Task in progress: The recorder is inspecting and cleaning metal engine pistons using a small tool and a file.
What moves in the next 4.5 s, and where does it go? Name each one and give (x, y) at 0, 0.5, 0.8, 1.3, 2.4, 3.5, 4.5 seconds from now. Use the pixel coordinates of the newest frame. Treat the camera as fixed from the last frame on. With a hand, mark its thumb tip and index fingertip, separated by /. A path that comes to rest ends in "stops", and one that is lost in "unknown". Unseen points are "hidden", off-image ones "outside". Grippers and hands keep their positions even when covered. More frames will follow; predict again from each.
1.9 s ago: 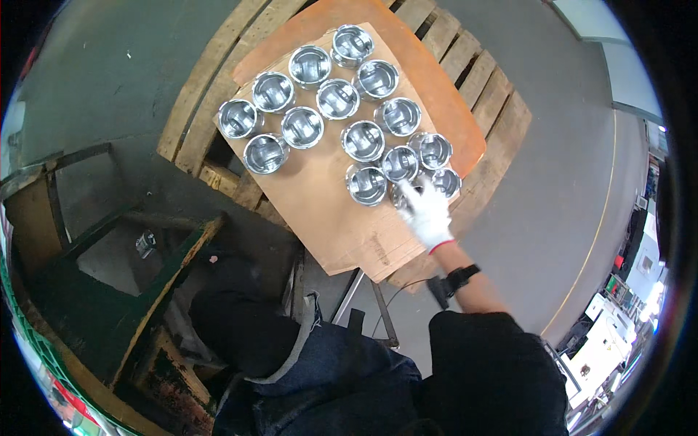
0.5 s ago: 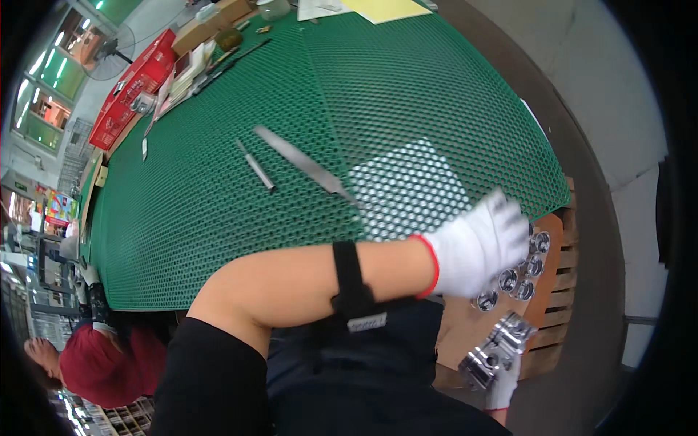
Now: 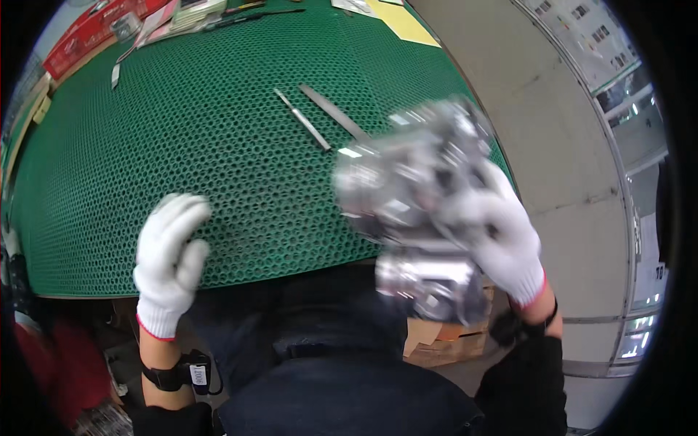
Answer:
shiny metal piston: (431, 283) (231, 182) (231, 182) (231, 182) (241, 232) (273, 189) (245, 228)
shiny metal piston: (376, 191) (161, 158) stops
shiny metal piston: (453, 147) (240, 112) stops
small metal deburring scraper: (302, 120) (302, 120) (319, 114) (392, 193) hidden (331, 199) (340, 218)
left hand: (209, 244)/(214, 212) (144, 257)/(152, 242) (145, 255)/(154, 240) (168, 248)/(161, 222) (250, 269)/(250, 252) (291, 195)/(274, 173) (254, 277)/(193, 199)
right hand: (460, 233)/(449, 224) (246, 86)/(235, 74) (328, 128)/(325, 109) (390, 181)/(373, 165) (317, 242)/(299, 222) (362, 211)/(340, 186) (344, 231)/(322, 219)

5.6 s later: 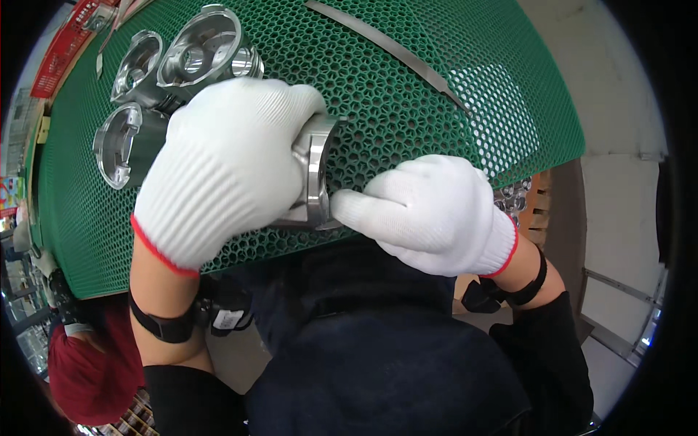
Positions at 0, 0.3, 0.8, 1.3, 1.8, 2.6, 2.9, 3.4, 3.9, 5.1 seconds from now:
shiny metal piston: (300, 174) (238, 194) (228, 220) (297, 224) (290, 180) (73, 211) (55, 219) stops
shiny metal piston: (129, 145) (129, 145) (129, 145) (129, 145) (129, 145) (129, 145) (129, 145) (177, 222) (208, 217) (228, 198)
small metal deburring scraper: hidden hidden (417, 221) (341, 201) (341, 238) hidden hidden (359, 154) hidden (372, 159)
left hand: (292, 138)/(305, 109) (242, 158)/(227, 103) (232, 253)/(180, 191) (281, 202)/(302, 154) (292, 140)/(295, 122) (80, 219)/(61, 230) (139, 190)/(122, 145) (192, 227)/(173, 207) (234, 253)/(221, 243) (262, 274)/(210, 206)
right hand: (372, 221)/(349, 206) (405, 226)/(383, 213) (413, 234)/(379, 225) (348, 219)/(358, 221) (351, 243)/(382, 231) (391, 173)/(392, 162) (396, 173)/(396, 162) (372, 168)/(328, 144) (318, 206)/(296, 182) (385, 173)/(355, 150)

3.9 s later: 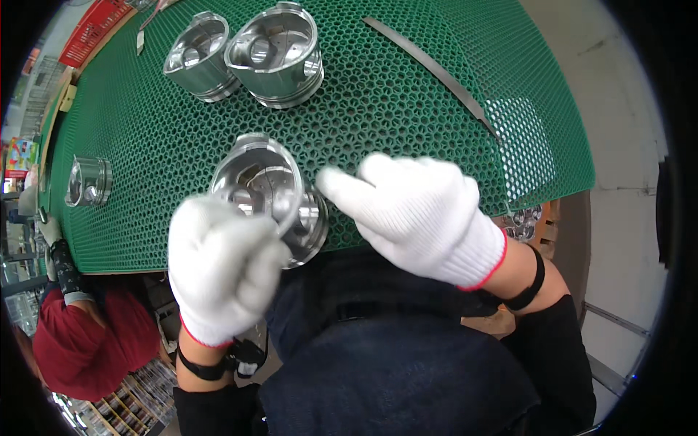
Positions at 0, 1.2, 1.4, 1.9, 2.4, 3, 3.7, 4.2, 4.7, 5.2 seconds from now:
shiny metal piston: (269, 202) (279, 189) (270, 202) (274, 169) (284, 214) (335, 211) (329, 184) (272, 161) (283, 178) (338, 199)
small metal deburring scraper: hidden (414, 171) (432, 170) (418, 173) (403, 177) (374, 196) (398, 255) (391, 239) (384, 219) (374, 196)
left hand: (279, 243)/(274, 229) (309, 264)/(259, 194) (279, 269)/(239, 224) (271, 184)/(268, 174) (218, 203)/(219, 153) (325, 201)/(347, 152) (315, 146)/(326, 115) (291, 222)/(199, 147) (250, 200)/(229, 149) (328, 189)/(346, 138)
right hand: (364, 207)/(346, 182) (424, 185)/(398, 161) (434, 176)/(406, 158) (366, 171)/(343, 149) (408, 187)/(379, 181) (388, 216)/(373, 194) (433, 246)/(412, 237) unknown

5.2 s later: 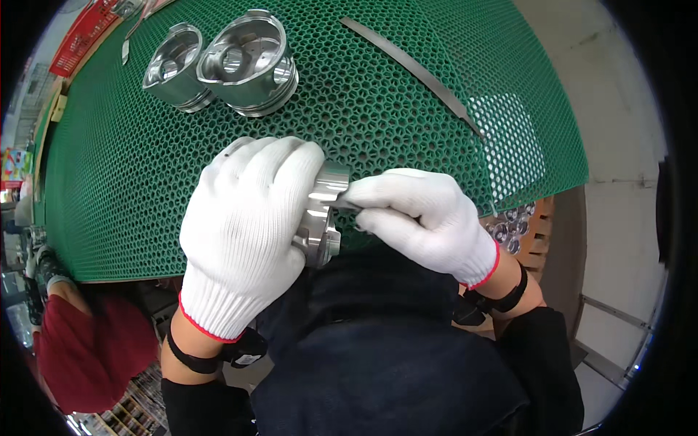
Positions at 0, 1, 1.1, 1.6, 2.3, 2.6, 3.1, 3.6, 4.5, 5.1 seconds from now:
shiny metal piston: (308, 214) (128, 180) (70, 221) (70, 225) (70, 225) (70, 225) (70, 225) (70, 225) hidden hidden
shiny metal piston: (248, 64) (248, 64) (248, 64) (248, 64) (248, 64) (248, 64) (248, 64) (248, 64) (233, 132) (226, 211)
shiny metal piston: (178, 68) (178, 68) (178, 68) (178, 68) (178, 68) (178, 72) (163, 83) stops
small metal deburring scraper: (349, 206) (388, 193) (383, 181) (379, 189) (358, 211) (362, 207) (393, 181) (395, 180) (388, 185) (373, 186)
left hand: (302, 201)/(316, 149) (125, 180)/(114, 152) (74, 220)/(62, 215) (294, 396)/(292, 397) outside (164, 116)/(163, 89) (170, 208)/(155, 209) (201, 233)/(194, 224) (231, 175)/(222, 168) (219, 221)/(213, 218)
right hand: (363, 221)/(345, 199) (402, 211)/(386, 195) (401, 192)/(385, 173) (398, 196)/(384, 173) (394, 212)/(377, 192) (392, 212)/(382, 191) (406, 190)/(393, 172) (404, 187)/(392, 165) (410, 199)/(388, 172) (319, 189)/(280, 164)

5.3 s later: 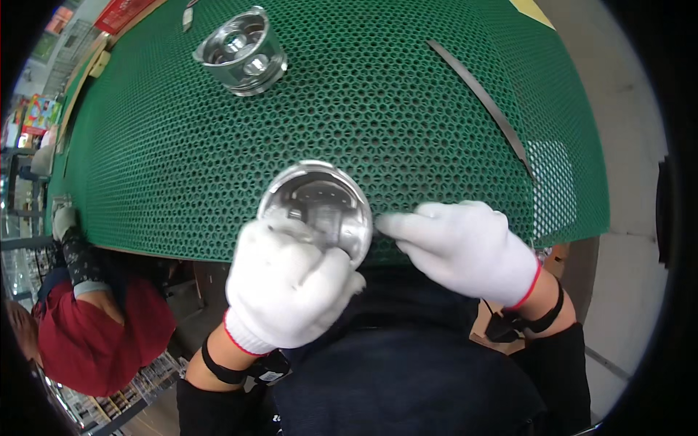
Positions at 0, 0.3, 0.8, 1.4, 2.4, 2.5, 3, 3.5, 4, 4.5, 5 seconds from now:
shiny metal piston: (315, 216) (297, 191) (304, 153) (306, 147) (315, 162) (307, 170) (310, 199) (384, 198) (370, 202) (393, 218) (364, 239)
small metal deburring scraper: (433, 206) (426, 205) (436, 172) (438, 176) hidden hidden (428, 191) (458, 166) (454, 155) (475, 172) (394, 231)
left hand: (348, 271)/(344, 256) (336, 273)/(316, 245) (327, 195)/(302, 186) (329, 188)/(305, 185) (306, 166)/(295, 163) (318, 197)/(308, 191) (251, 197)/(257, 148) (384, 190)/(378, 165) (384, 194)/(376, 176) (407, 213)/(395, 199) (360, 225)/(380, 186)
right hand: (409, 242)/(388, 221) (440, 219)/(417, 208) (447, 179)/(425, 167) (449, 178)/(429, 166) (399, 167)/(371, 139) (398, 185)/(374, 161) (437, 204)/(409, 189) (465, 172)/(444, 157) (464, 159)/(443, 142) (484, 175)/(462, 155) (404, 242)/(412, 242)

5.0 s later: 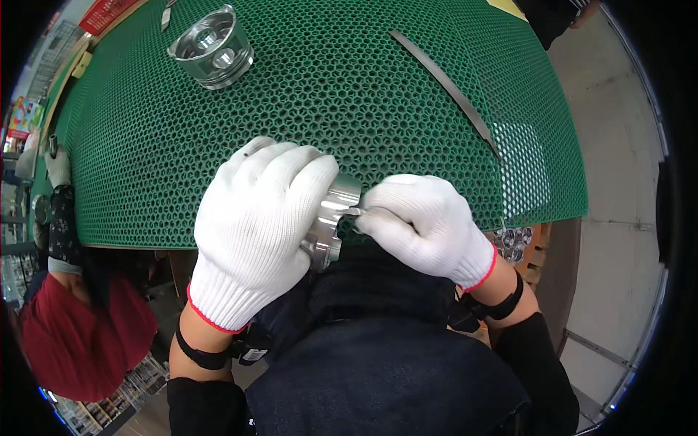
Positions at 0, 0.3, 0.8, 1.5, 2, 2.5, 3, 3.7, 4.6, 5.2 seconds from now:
shiny metal piston: (320, 218) (325, 206) (322, 195) (313, 192) (250, 183) (364, 226) (366, 178) (233, 202) (82, 134) (79, 134)
small metal deburring scraper: (353, 211) (357, 182) (354, 209) (350, 242) (382, 279) (401, 224) (378, 225) (425, 218) hidden hidden
left hand: (316, 206)/(333, 163) (311, 182)/(324, 148) (312, 176)/(319, 149) (312, 152)/(331, 125) (270, 239)/(190, 170) (344, 208)/(368, 160) (346, 146)/(354, 127) (243, 190)/(211, 123) (119, 152)/(101, 121) (236, 252)/(208, 191)
right hand: (363, 222)/(373, 222) (365, 199)/(373, 205) (358, 200)/(363, 213) (371, 253)/(399, 242) (384, 291)/(377, 290) (400, 231)/(394, 230) (387, 228)/(414, 223) (422, 225)/(440, 223) (417, 204)/(432, 201) (416, 204)/(426, 195)

